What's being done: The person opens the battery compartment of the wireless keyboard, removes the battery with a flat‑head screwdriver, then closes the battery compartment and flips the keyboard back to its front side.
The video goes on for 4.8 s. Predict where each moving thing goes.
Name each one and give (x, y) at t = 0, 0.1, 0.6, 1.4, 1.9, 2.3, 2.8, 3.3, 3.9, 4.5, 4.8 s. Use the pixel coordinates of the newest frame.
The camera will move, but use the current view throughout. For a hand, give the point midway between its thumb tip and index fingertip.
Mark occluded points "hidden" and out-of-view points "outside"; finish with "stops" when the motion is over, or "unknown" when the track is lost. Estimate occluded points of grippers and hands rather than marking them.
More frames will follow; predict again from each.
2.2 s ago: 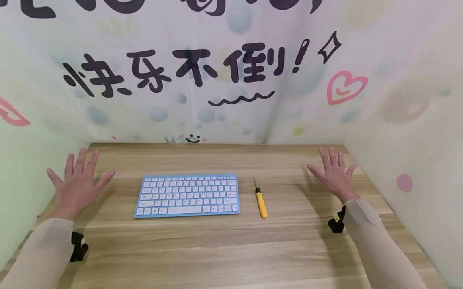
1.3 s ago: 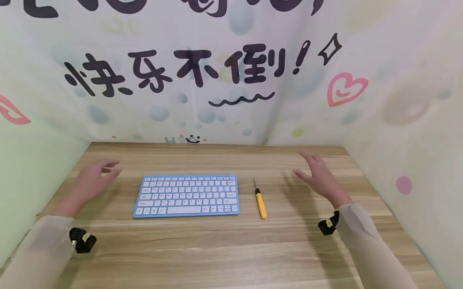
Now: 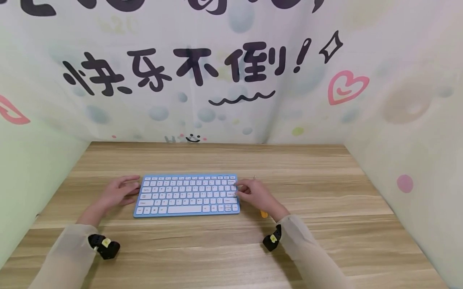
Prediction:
blue wireless keyboard: (187, 195) (187, 195) (188, 195) (187, 194) (186, 193) (186, 190) (186, 185) (184, 184) (184, 183) (183, 180) (183, 178)
left hand: (139, 179) (140, 179) (145, 182) (143, 181) (141, 179) (139, 177) (139, 171) (137, 168) (137, 166) (137, 160) (137, 156)

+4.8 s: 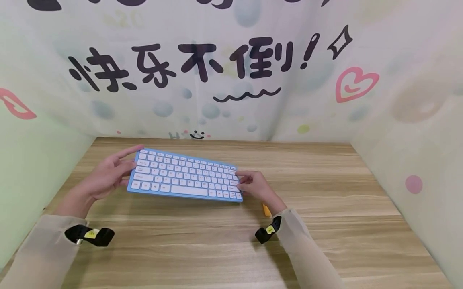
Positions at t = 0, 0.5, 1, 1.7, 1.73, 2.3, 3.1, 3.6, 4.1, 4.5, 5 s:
blue wireless keyboard: (187, 175) (186, 171) (182, 166) (183, 165) (183, 165) (179, 156) (176, 148) (181, 147) (188, 143) (195, 141) (195, 139)
left hand: (141, 153) (140, 146) (137, 139) (141, 134) (141, 133) (143, 122) (145, 114) (154, 112) (166, 110) (173, 109) (177, 105)
right hand: (235, 180) (234, 179) (229, 181) (223, 178) (222, 178) (201, 178) (186, 174) (190, 171) (200, 165) stops

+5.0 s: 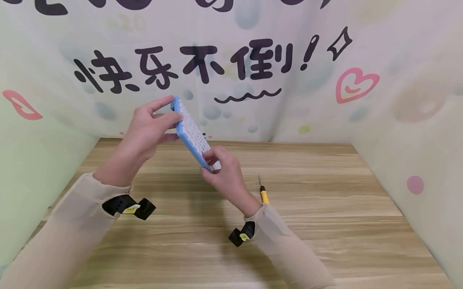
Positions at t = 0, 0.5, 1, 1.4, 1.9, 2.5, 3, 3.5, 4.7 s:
blue wireless keyboard: (196, 139) (198, 140) (201, 144) (203, 148) (207, 148) (210, 142) (215, 132) (219, 122) (223, 119)
left hand: (179, 105) (187, 105) (189, 103) (196, 102) (203, 106) (204, 122) (197, 140) (192, 160) (195, 167)
right hand: (203, 163) (203, 162) (206, 160) (210, 154) (217, 152) (222, 148) (226, 140) (230, 133) (236, 129)

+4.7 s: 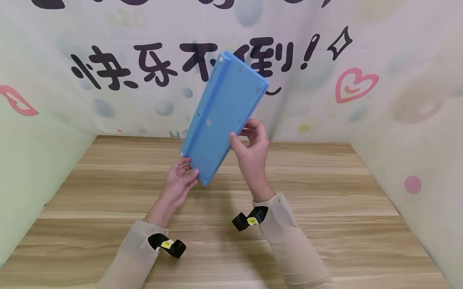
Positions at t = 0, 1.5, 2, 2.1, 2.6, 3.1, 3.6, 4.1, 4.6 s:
blue wireless keyboard: (223, 118) (216, 150) (207, 157) (205, 159) (201, 167) (196, 173) (194, 179) (192, 185) (192, 188)
small blue battery cover: hidden (233, 111) (233, 124) (233, 126) (233, 139) (231, 151) (229, 161) (226, 168) (226, 170)
left hand: (194, 165) (171, 174) (158, 171) (157, 170) (153, 171) (151, 172) (151, 176) (151, 181) (152, 184)
right hand: (236, 128) (261, 126) (255, 137) (254, 140) (249, 154) (244, 168) (241, 178) (239, 186) (238, 189)

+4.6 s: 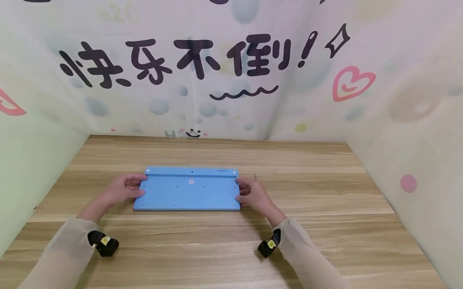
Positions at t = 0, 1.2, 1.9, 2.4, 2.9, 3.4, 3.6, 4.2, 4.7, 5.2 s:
left hand: (147, 185) (153, 177) (193, 163) (217, 169) (221, 174) stops

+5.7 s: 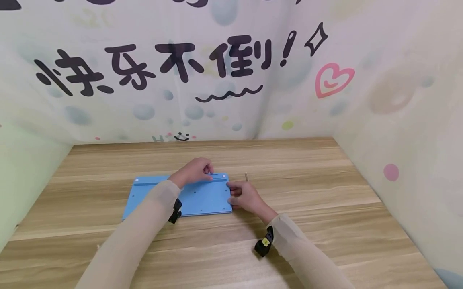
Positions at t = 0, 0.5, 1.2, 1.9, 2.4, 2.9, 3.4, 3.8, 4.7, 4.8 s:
small blue battery cover: (213, 176) (213, 176) (212, 175) (210, 167) stops
left hand: (212, 176) (209, 175) (209, 173) (206, 164) stops

